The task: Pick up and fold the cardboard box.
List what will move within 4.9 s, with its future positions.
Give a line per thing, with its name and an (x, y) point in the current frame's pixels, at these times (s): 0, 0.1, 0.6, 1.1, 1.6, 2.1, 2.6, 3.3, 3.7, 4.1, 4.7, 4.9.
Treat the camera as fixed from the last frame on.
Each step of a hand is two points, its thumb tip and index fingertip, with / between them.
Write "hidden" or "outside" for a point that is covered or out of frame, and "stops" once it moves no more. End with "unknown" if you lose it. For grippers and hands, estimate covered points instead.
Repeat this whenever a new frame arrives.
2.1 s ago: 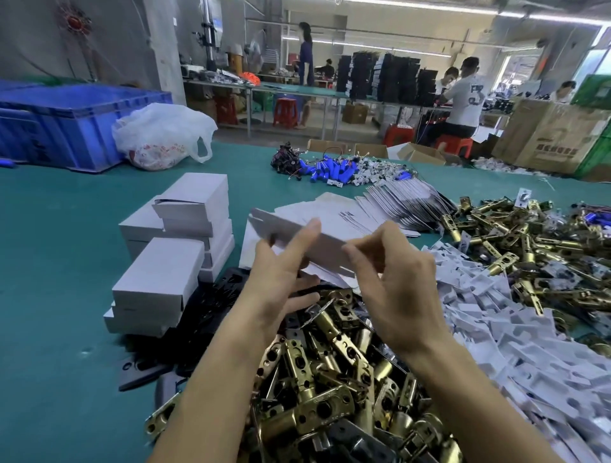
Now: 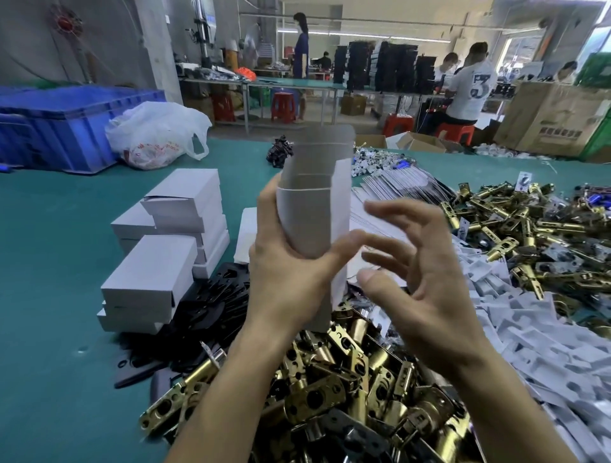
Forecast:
white cardboard box: (315, 218) (341, 204) (358, 237) (375, 273) (376, 279) (381, 284) (386, 292) (388, 294) (379, 302) (371, 303) (364, 303) (362, 305)
left hand: (366, 235)/(298, 172) (377, 242)/(311, 165) unknown
right hand: (359, 272)/(371, 212) (364, 259)/(395, 173) unknown

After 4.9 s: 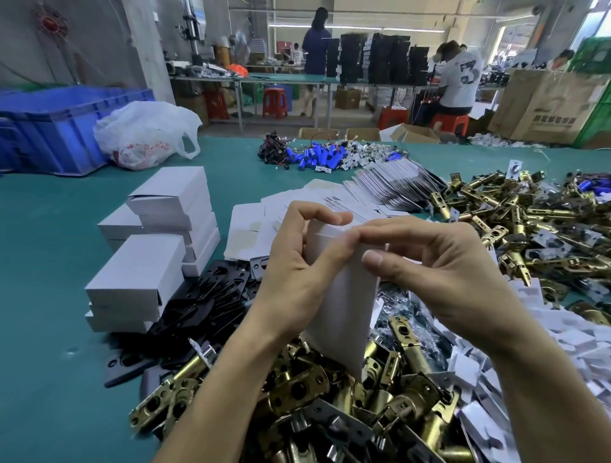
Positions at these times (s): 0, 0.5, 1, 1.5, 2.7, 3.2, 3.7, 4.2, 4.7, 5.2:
white cardboard box: (342, 296) (344, 297) (344, 299) (357, 287) (346, 254) (342, 239) (362, 244) (353, 231) (303, 207) (289, 207)
left hand: (358, 236)/(343, 223) (365, 259)/(347, 223) (362, 258)/(348, 230) (381, 265)/(360, 199) (339, 208)/(343, 214) (316, 205)/(318, 230) (370, 270)/(360, 229) (358, 273)/(333, 205) (338, 248)/(284, 195) (341, 226)/(272, 188)
right hand: (367, 257)/(354, 230) (374, 254)/(358, 228) (368, 251)/(358, 237) (381, 231)/(370, 213) (343, 276)/(334, 226) (359, 245)/(357, 208) (397, 231)/(404, 244) (349, 263)/(357, 269) (373, 238)/(375, 230) (316, 291)/(313, 288)

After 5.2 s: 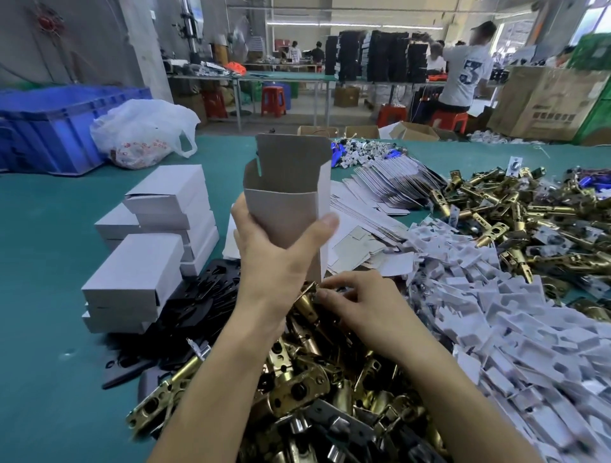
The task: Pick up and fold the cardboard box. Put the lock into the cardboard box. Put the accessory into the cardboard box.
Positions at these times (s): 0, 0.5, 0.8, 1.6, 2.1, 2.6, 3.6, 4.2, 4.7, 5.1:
white cardboard box: (288, 205) (292, 199) (343, 223) (361, 230) (347, 219) (275, 212) (318, 213) (352, 240) (347, 237) (338, 227)
brass door latch: (329, 294) (391, 218) (475, 129) (405, 214) hidden hidden hidden hidden hidden hidden
white plastic insert: hidden hidden hidden hidden hidden hidden (455, 289) (368, 192) hidden hidden
left hand: (341, 223)/(270, 186) (348, 240)/(260, 194) (348, 272)/(316, 204) (363, 281)/(338, 205) (367, 264)/(327, 202) (315, 219)/(266, 201) (359, 255)/(296, 206) (377, 285)/(342, 230) (374, 282)/(335, 232) (369, 272)/(320, 219)
right hand: (316, 290)/(313, 286) (409, 226)/(415, 201) (529, 151)/(528, 135) (433, 178)/(477, 166) (404, 183)/(388, 196) (427, 277)/(416, 269) (437, 301)/(448, 283) (383, 197)/(372, 204) (376, 211)/(361, 209) (366, 196)/(342, 201)

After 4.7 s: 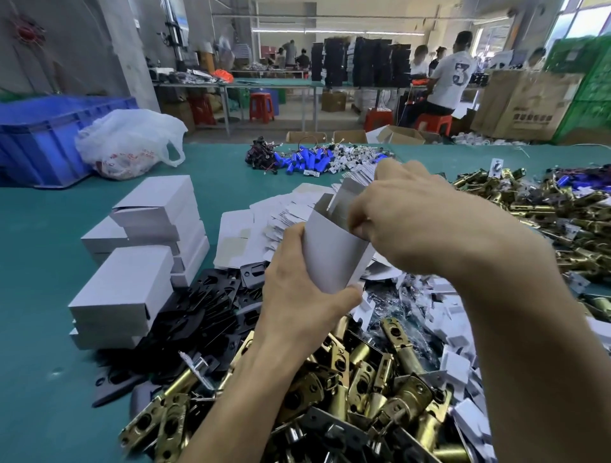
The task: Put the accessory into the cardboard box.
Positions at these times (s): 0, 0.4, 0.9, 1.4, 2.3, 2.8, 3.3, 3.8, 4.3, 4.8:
white cardboard box: (336, 243) (327, 235) (328, 218) (366, 233) (374, 235) (366, 239) (361, 244) stops
left hand: (363, 288)/(324, 239) (358, 277)/(309, 227) (373, 266)/(310, 211) (356, 298)/(336, 213) (219, 295)/(219, 291) (226, 287)/(223, 285) (221, 290)/(222, 272) (227, 294)/(218, 288) (244, 295)/(230, 288) (249, 288)/(233, 295)
right hand: (363, 218)/(349, 216) (353, 204)/(330, 209) (317, 255)/(352, 167) (336, 276)/(357, 230) (353, 272)/(374, 227) (345, 277)/(364, 232) (343, 283)/(355, 236) stops

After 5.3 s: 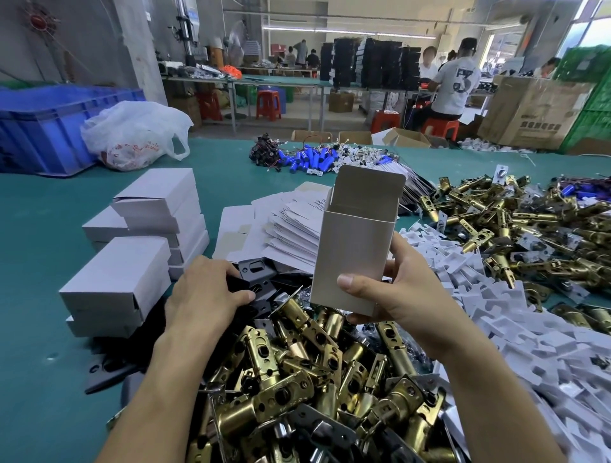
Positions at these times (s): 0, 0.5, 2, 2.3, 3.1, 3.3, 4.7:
white cardboard box: (355, 245) (356, 246) (341, 235) (328, 240) (349, 262) (366, 270) (341, 253)
black strike plate: (237, 284) (236, 285) (336, 264) (327, 259) (383, 209) (382, 189) (339, 219)
left hand: (254, 290)/(239, 273) (251, 286)/(238, 275) (349, 252)/(367, 250) (335, 247)/(347, 254) (364, 311)/(331, 188) (361, 314)/(321, 191) (352, 309)/(357, 255)
right hand: (340, 284)/(352, 238) (341, 283)/(352, 239) (337, 261)/(348, 200) (353, 285)/(364, 206) (403, 196)/(405, 176) (400, 175)/(402, 153) (351, 209)/(343, 198)

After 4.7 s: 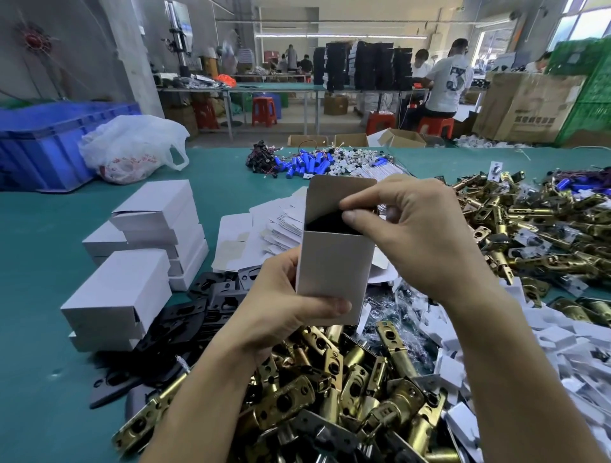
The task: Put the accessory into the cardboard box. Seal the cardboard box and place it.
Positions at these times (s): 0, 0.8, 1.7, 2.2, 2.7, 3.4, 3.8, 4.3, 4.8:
white cardboard box: (336, 258) (301, 237) (322, 252) (343, 269) (338, 269) (351, 266) (355, 281) (359, 286) (359, 286)
small clear bag of screws: hidden hidden (407, 243) (333, 217) hidden hidden hidden hidden hidden
left hand: (350, 313)/(352, 260) (348, 287)/(315, 241) (351, 287)/(337, 256) (361, 303)/(353, 267) (357, 304)/(349, 273) (366, 287)/(332, 204) (366, 295)/(340, 231) (372, 302)/(339, 220) (367, 301)/(337, 208)
right hand: (344, 214)/(336, 204) (412, 256)/(395, 251) (424, 228)/(404, 230) (349, 205)/(331, 197) (339, 236)/(345, 275) (373, 243)/(368, 227) (376, 228)/(390, 202) (369, 232)/(375, 229) (377, 242)/(371, 236)

